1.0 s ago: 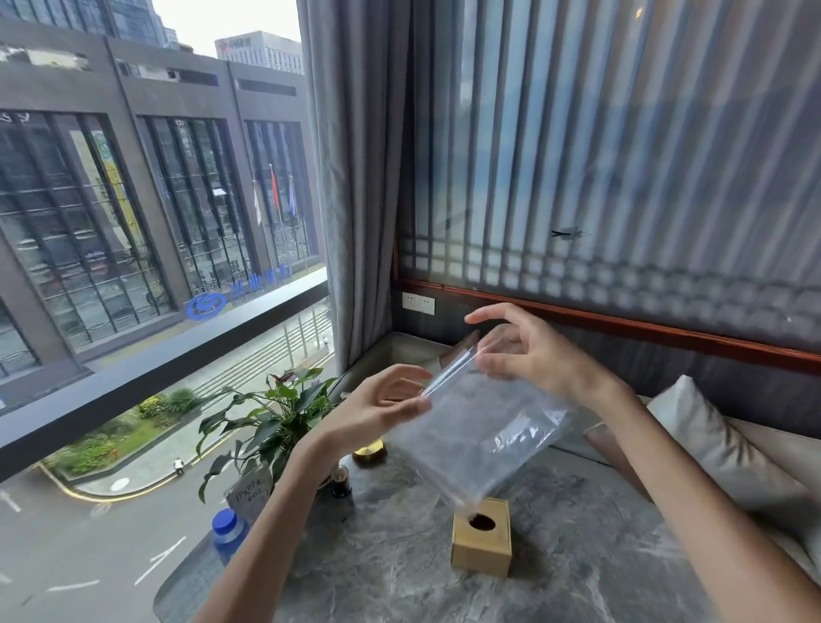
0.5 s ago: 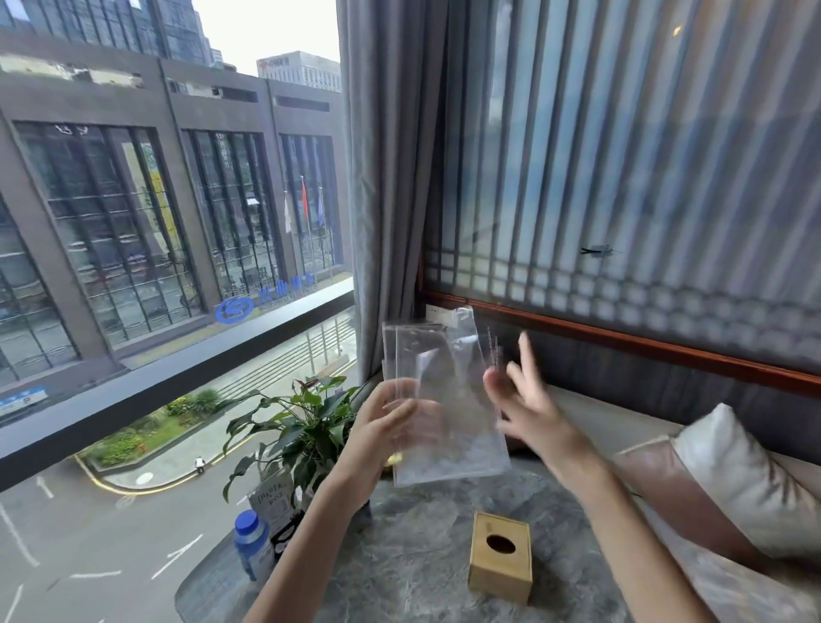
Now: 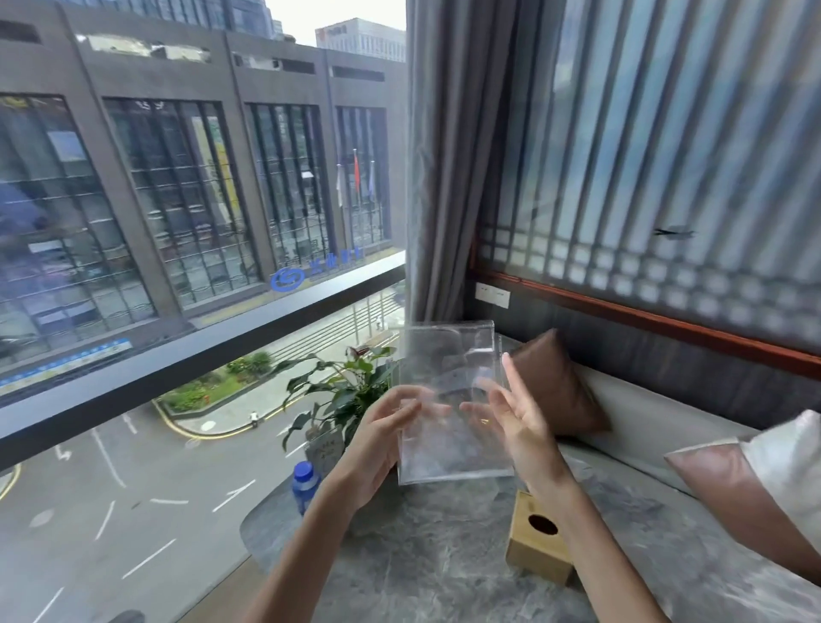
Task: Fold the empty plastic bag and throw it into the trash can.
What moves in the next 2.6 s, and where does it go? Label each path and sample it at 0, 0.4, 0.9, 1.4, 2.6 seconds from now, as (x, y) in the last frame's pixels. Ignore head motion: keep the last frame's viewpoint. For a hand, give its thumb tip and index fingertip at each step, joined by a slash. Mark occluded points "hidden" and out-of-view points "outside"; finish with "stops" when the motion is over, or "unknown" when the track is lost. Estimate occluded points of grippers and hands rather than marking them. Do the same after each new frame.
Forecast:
clear plastic bag: (450, 403) (379, 415) (234, 515) outside (301, 621)
left hand: (422, 407)/(431, 403) (336, 421)/(349, 407) (180, 524)/(189, 501) outside outside
right hand: (484, 388)/(501, 353) (411, 416)/(406, 390) (283, 492)/(258, 475) outside/(192, 597) outside/(314, 600)

